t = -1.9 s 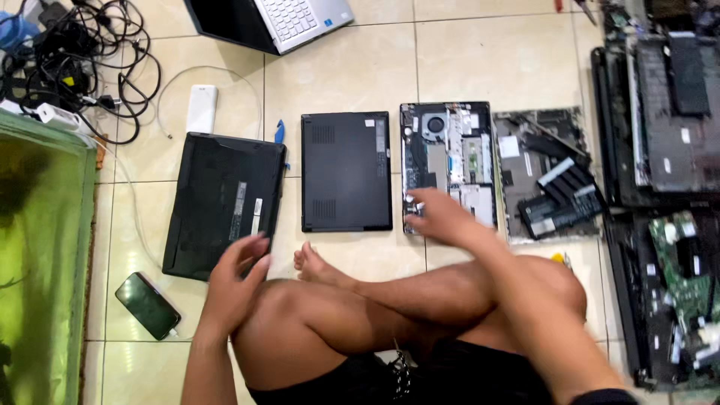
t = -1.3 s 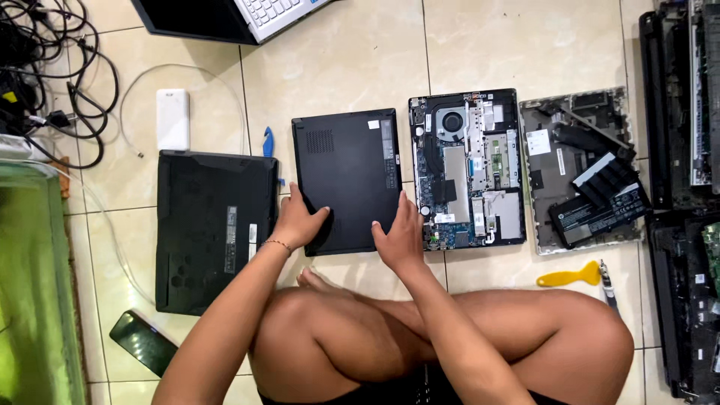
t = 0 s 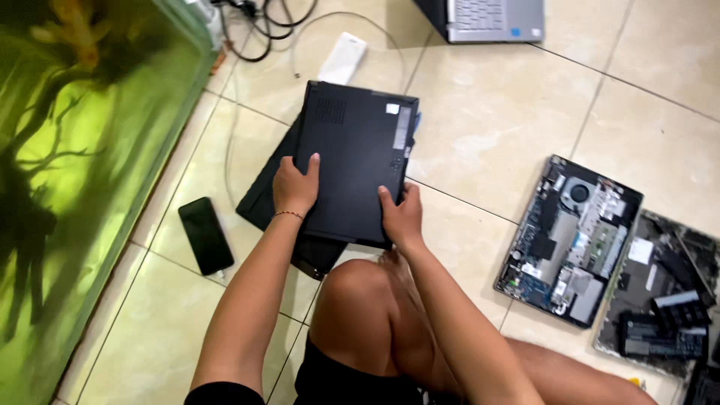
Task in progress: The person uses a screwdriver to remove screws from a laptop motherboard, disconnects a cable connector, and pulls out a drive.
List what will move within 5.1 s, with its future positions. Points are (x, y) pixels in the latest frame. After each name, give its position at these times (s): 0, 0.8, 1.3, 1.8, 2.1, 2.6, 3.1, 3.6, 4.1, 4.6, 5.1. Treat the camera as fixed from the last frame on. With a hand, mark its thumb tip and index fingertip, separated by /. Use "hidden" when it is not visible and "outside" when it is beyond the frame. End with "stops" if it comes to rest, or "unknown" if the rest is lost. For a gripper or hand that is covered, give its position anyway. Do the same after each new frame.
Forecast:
slim black closed laptop: (353, 164) (313, 176) (318, 179) (316, 182) (319, 185) (320, 190) (337, 192) stops
blue-handled paintbrush: (416, 121) (416, 121) (416, 121) (396, 142) (410, 147) (438, 141) (461, 143) stops
laptop with exposed motherboard: (568, 241) (568, 241) (568, 241) (568, 241) (568, 241) (568, 241) (568, 241) (571, 227) stops
left hand: (315, 156)/(296, 163) (280, 164)/(259, 171) (276, 158)/(252, 160) (277, 157)/(260, 166) (281, 158)/(265, 172) (283, 165)/(265, 175) (506, 245)/(486, 226) (541, 254)/(504, 230) (531, 259)/(503, 232) (510, 285)/(486, 275) (497, 283)/(475, 270)
right hand: (382, 189)/(398, 187) (338, 206)/(360, 208) (396, 177)/(401, 162) (401, 167)/(406, 167) (423, 155)/(424, 156) (444, 155)/(447, 140) (592, 174)/(609, 152) (599, 182)/(618, 171) (601, 177)/(617, 168) (602, 170)/(615, 170) (607, 155)/(627, 183)

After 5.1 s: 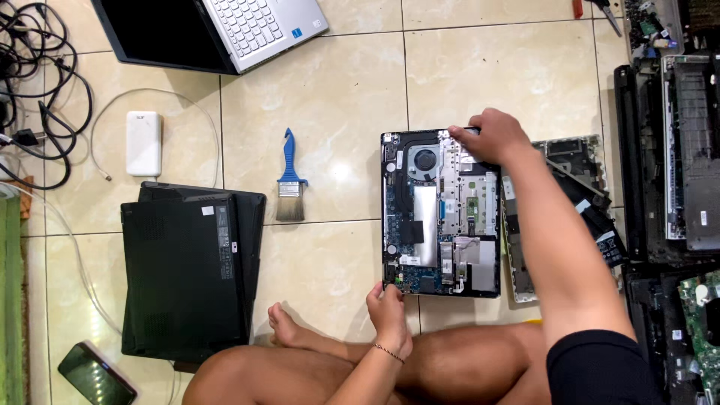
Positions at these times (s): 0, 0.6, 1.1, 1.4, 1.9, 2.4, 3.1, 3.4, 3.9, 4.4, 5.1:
laptop with exposed motherboard: (441, 213) (422, 214) (396, 236) (397, 236) (394, 241) (390, 244) (394, 248) (394, 257) (394, 242) (392, 249) (391, 247)
black and silver screwdriver: (584, 322) (584, 322) (584, 322) (584, 322) (580, 318) (577, 315) (603, 298) (565, 231) (486, 195) (487, 201) (438, 262)
left hand: (395, 294)/(381, 283) (329, 226)/(318, 212) (314, 210)/(313, 188) (319, 209)/(314, 189) (325, 216)/(312, 191) (335, 248)/(310, 230) (334, 252)/(310, 237) (341, 255)/(312, 224) (326, 233)/(320, 218) (321, 239)/(314, 224) (339, 262)/(340, 241)
right hand: (448, 126)/(481, 146) (505, 177)/(506, 179) (471, 250)/(477, 257) (472, 249)/(477, 256) (521, 249)/(519, 246) (567, 322)/(590, 309) (594, 302)/(592, 292) (549, 230)/(550, 234) (463, 212)/(479, 219) (466, 215)/(480, 216) (441, 268)/(449, 255)

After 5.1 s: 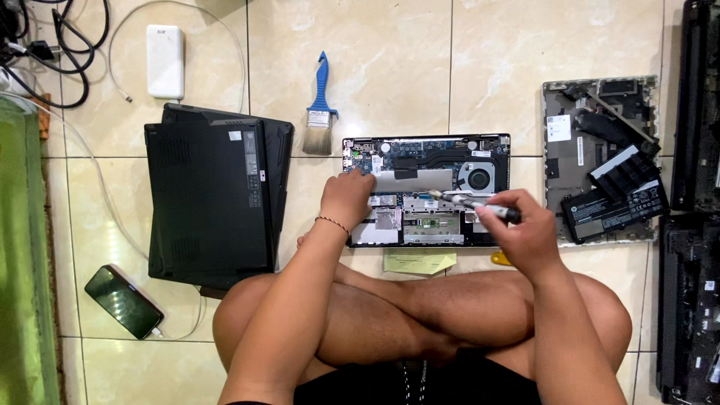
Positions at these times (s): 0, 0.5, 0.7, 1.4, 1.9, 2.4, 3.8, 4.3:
black and silver screwdriver: (477, 205) (435, 195) (434, 197) (430, 198) (417, 199) (402, 191) (393, 178) (397, 184)
left hand: (366, 208)/(367, 187) (383, 202)/(393, 185) (383, 202)/(393, 186) (381, 201)/(393, 184) (380, 201)/(392, 185) (381, 202)/(392, 185) (387, 199)/(392, 191) (392, 198)/(395, 193)
right hand: (480, 211)/(489, 198) (440, 196)/(445, 194) (436, 198)/(442, 196) (434, 200)/(437, 196) (422, 200)/(418, 196) (421, 207)/(415, 205) (409, 194)/(405, 177) (412, 194)/(409, 182)

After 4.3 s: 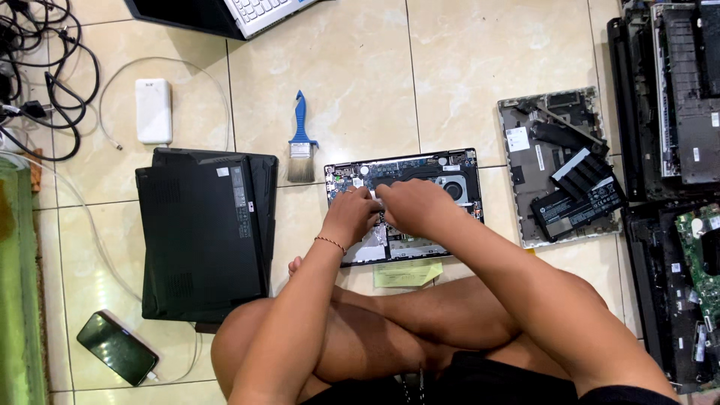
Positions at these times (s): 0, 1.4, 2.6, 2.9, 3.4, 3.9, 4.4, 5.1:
black and silver screwdriver: (377, 200) (477, 200) (442, 204) (411, 217) (353, 210) (350, 210) (342, 212) (339, 211)
left hand: (376, 216)/(379, 212) (321, 225)/(304, 218) (340, 205)/(341, 202) (320, 207)/(321, 209) stops
right hand: (392, 209)/(389, 199) (485, 199)/(492, 195) (444, 210)/(449, 202) (414, 222)/(416, 215) (351, 211)/(357, 207) (351, 212)/(355, 207) (345, 212)/(348, 209) (343, 213)/(346, 209)

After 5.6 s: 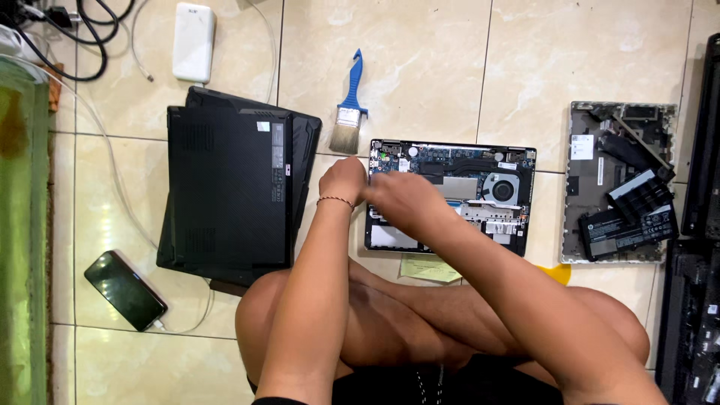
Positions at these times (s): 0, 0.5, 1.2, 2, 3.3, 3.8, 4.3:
black and silver screwdriver: (369, 188) hidden hidden (381, 185) (446, 209) (426, 202) (425, 201)
left hand: (357, 183)/(358, 185) (355, 184)/(359, 183) (361, 189)/(362, 185) (366, 194)/(373, 190) (358, 195)/(356, 196) (370, 174)/(370, 174) (395, 208)/(399, 202)
right hand: (378, 201)/(370, 195) (369, 188)/(372, 178) (379, 204)/(367, 182) (387, 187)/(393, 184) (444, 210)/(446, 204) (441, 216)/(427, 211) (437, 198)/(436, 183)

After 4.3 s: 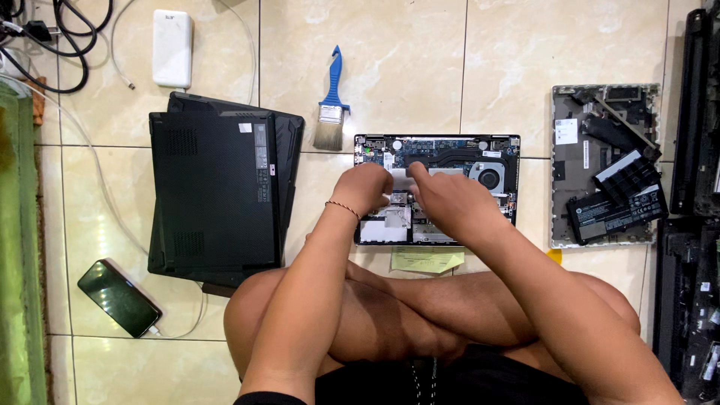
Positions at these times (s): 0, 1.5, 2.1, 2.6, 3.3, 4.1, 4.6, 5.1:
black and silver screwdriver: (409, 192) (432, 193) (427, 195) (427, 196) (436, 183) (468, 170) (400, 197) (403, 203)
left hand: (384, 202)/(388, 196) (396, 201)/(401, 197) (394, 201)/(398, 199) (402, 202)/(404, 196) (387, 196)/(387, 193) (392, 196)/(393, 196) (345, 182)/(341, 188) (346, 191)/(343, 190)
right hand: (421, 189)/(420, 174) (440, 192)/(442, 192) (436, 194)/(437, 193) (441, 195)/(444, 194) (455, 184)/(455, 182) (466, 190)/(471, 167) (403, 209)/(400, 189) (408, 210)/(403, 192)

